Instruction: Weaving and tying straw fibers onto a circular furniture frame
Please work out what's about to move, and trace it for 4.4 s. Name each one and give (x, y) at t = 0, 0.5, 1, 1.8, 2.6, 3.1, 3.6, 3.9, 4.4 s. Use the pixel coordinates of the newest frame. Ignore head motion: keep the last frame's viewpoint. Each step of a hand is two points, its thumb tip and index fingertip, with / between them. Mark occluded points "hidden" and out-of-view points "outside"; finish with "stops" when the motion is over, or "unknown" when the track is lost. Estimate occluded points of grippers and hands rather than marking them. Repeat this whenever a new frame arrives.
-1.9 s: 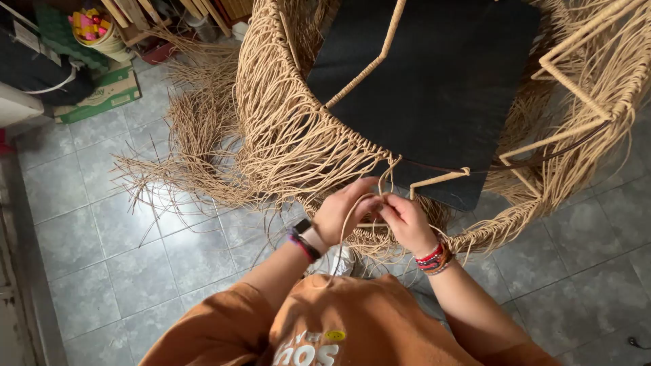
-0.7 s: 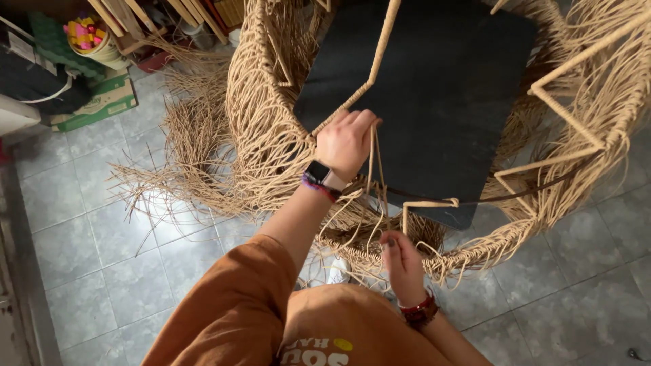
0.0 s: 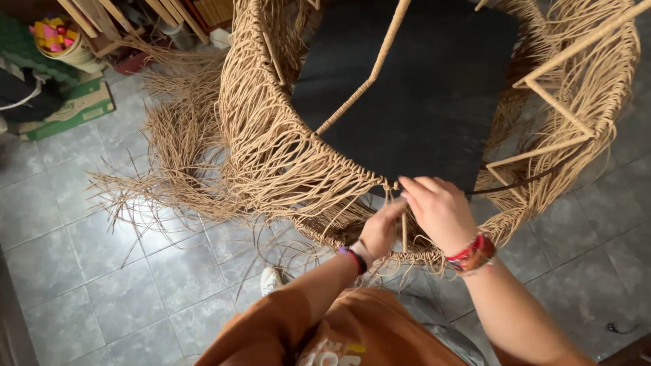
tan straw strand: (392, 198) (339, 199) (333, 215) hidden hidden hidden hidden hidden hidden
left hand: (400, 212)/(410, 201) (299, 228)/(295, 224) (246, 250)/(243, 231) outside outside outside outside outside outside
right hand: (403, 194)/(399, 181) (382, 181)/(379, 171) (353, 286)/(362, 267) outside outside outside outside outside outside

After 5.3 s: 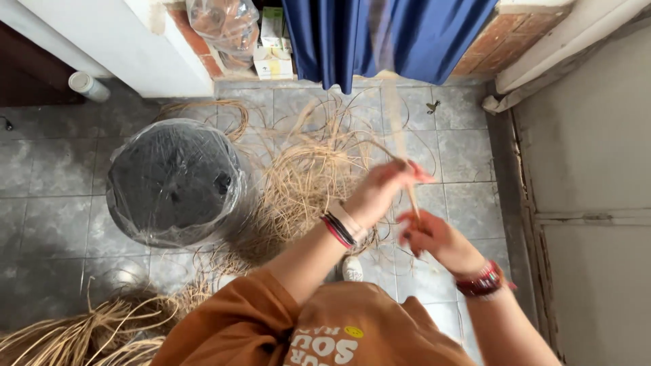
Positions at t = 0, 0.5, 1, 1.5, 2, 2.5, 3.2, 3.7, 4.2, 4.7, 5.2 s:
tan straw strand: (405, 173) (382, 198) (392, 208) (407, 206) (383, 193) (409, 217) (393, 201) (417, 218) (391, 204) (298, 224) (195, 295)
left hand: (395, 156)/(407, 166) (374, 168)/(387, 178) (400, 256)/(404, 235) (388, 244)/(391, 256) (379, 171)/(389, 195) (401, 216)/(408, 218) (357, 169)/(366, 175) (389, 230)/(392, 229) (367, 236)/(370, 236) (282, 295)/(286, 281) outside
right hand: (411, 234)/(400, 229) (398, 214)/(387, 216) (401, 220)/(389, 226) (422, 184)/(399, 179) (413, 223)/(392, 216) (418, 211)/(395, 218) (459, 246)/(450, 259) (478, 241)/(471, 246) (426, 218)/(438, 224) (302, 241)/(316, 235) (144, 340)/(154, 328)

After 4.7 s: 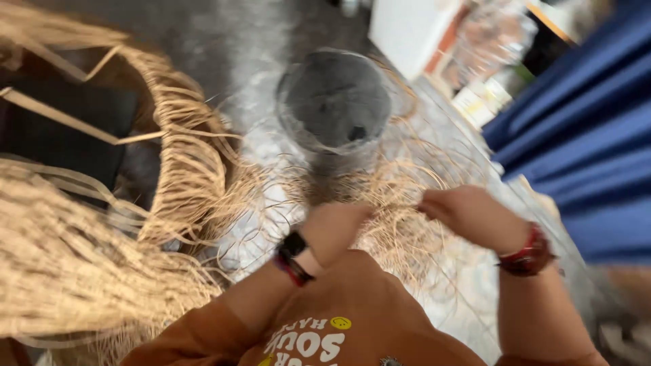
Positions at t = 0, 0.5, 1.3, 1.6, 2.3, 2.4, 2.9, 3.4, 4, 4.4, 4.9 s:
tan straw strand: (395, 207) (288, 169) (99, 182) (99, 182) (99, 182) (99, 182) (40, 137) (101, 141) (90, 133) (102, 149) (105, 153)
left hand: (356, 226)/(365, 222) (243, 195)/(242, 195) (144, 149)/(140, 154) (133, 152)/(114, 164) (80, 178)/(83, 176) (75, 178)/(76, 175) (36, 106)/(37, 106) (97, 142)/(98, 144) (35, 122)/(30, 124) (81, 119)/(81, 126) (103, 124)/(110, 123)
right hand: (418, 211)/(427, 220) (276, 147)/(281, 149) (109, 124)/(115, 132) (91, 120)/(100, 130) (104, 104)/(110, 109) (108, 103)/(111, 109) outside (38, 114)/(1, 113) (59, 110)/(42, 112) (63, 120)/(64, 125) (54, 130)/(55, 137)

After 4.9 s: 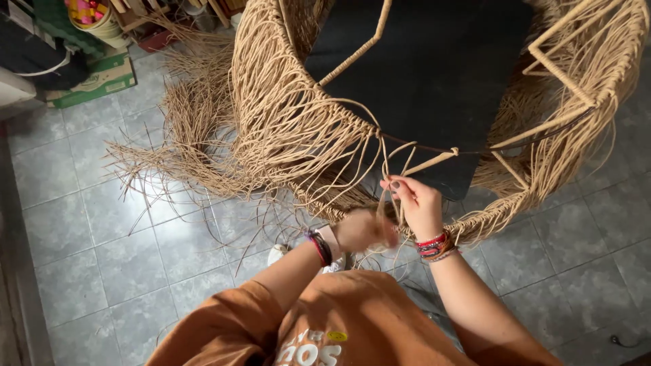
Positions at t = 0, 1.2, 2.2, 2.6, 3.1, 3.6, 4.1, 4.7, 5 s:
tan straw strand: (386, 171) (381, 169) (380, 164) (378, 156) (375, 159) (373, 164) (377, 157) (391, 137) (386, 136)
left hand: (393, 227)/(395, 230) (381, 218)/(385, 231) (361, 245)/(352, 257) (359, 223)/(362, 229) (371, 191)/(383, 199) (357, 214)/(356, 220) (374, 175)/(371, 172) (386, 104)/(388, 106) (381, 83)/(381, 88)
right hand: (394, 181)/(388, 178) (383, 182)/(373, 172) (383, 181)/(369, 171) (377, 180)/(367, 170) (372, 180)/(364, 169) (372, 178)/(362, 167) (382, 180)/(372, 177) (394, 191)/(380, 192) (393, 198)/(379, 201)

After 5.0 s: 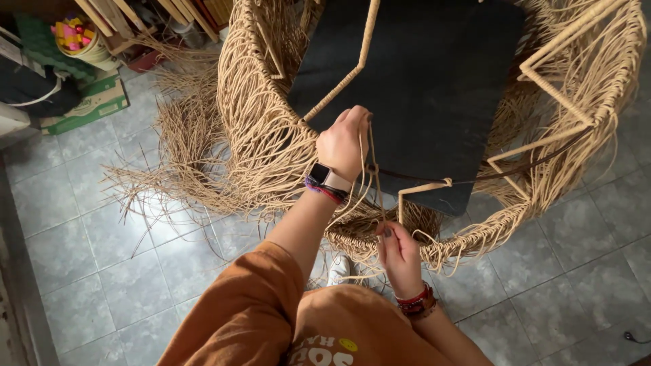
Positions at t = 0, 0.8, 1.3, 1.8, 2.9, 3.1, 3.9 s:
tan straw strand: (374, 175) (369, 186) (328, 192) hidden hidden hidden hidden
left hand: (367, 116)/(368, 120) (369, 215)/(374, 220) (284, 228)/(277, 204) (323, 360)/(340, 364) outside outside outside
right hand: (387, 231)/(373, 235) (393, 185)/(389, 171) (387, 201)/(386, 180) outside outside outside outside

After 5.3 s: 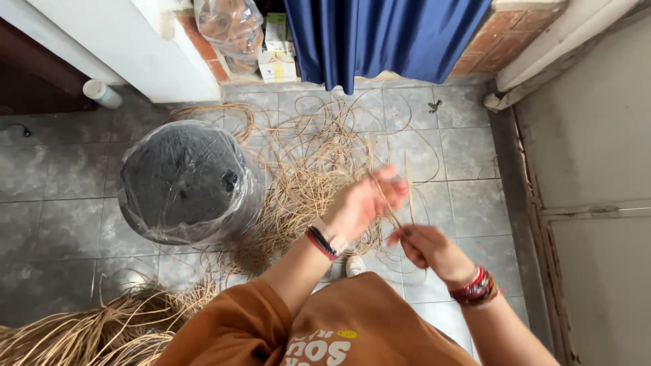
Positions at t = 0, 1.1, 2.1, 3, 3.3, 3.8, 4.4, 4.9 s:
tan straw strand: (391, 208) (388, 187) (390, 197) (376, 191) (363, 182) (365, 220) (380, 213) (398, 218)
left hand: (387, 184)/(405, 174) (377, 203)/(376, 215) (375, 189)/(385, 192) (375, 206)/(382, 220) (372, 215)/(394, 196) (350, 172)/(367, 179) (378, 198)/(390, 201) (354, 217)/(343, 229)
right hand: (407, 226)/(399, 247) (385, 190)/(372, 196) (396, 206)/(392, 223) (397, 200)/(373, 199) (392, 205)/(381, 221) (387, 229)/(374, 242) (382, 228)/(381, 246) (446, 229)/(443, 240)

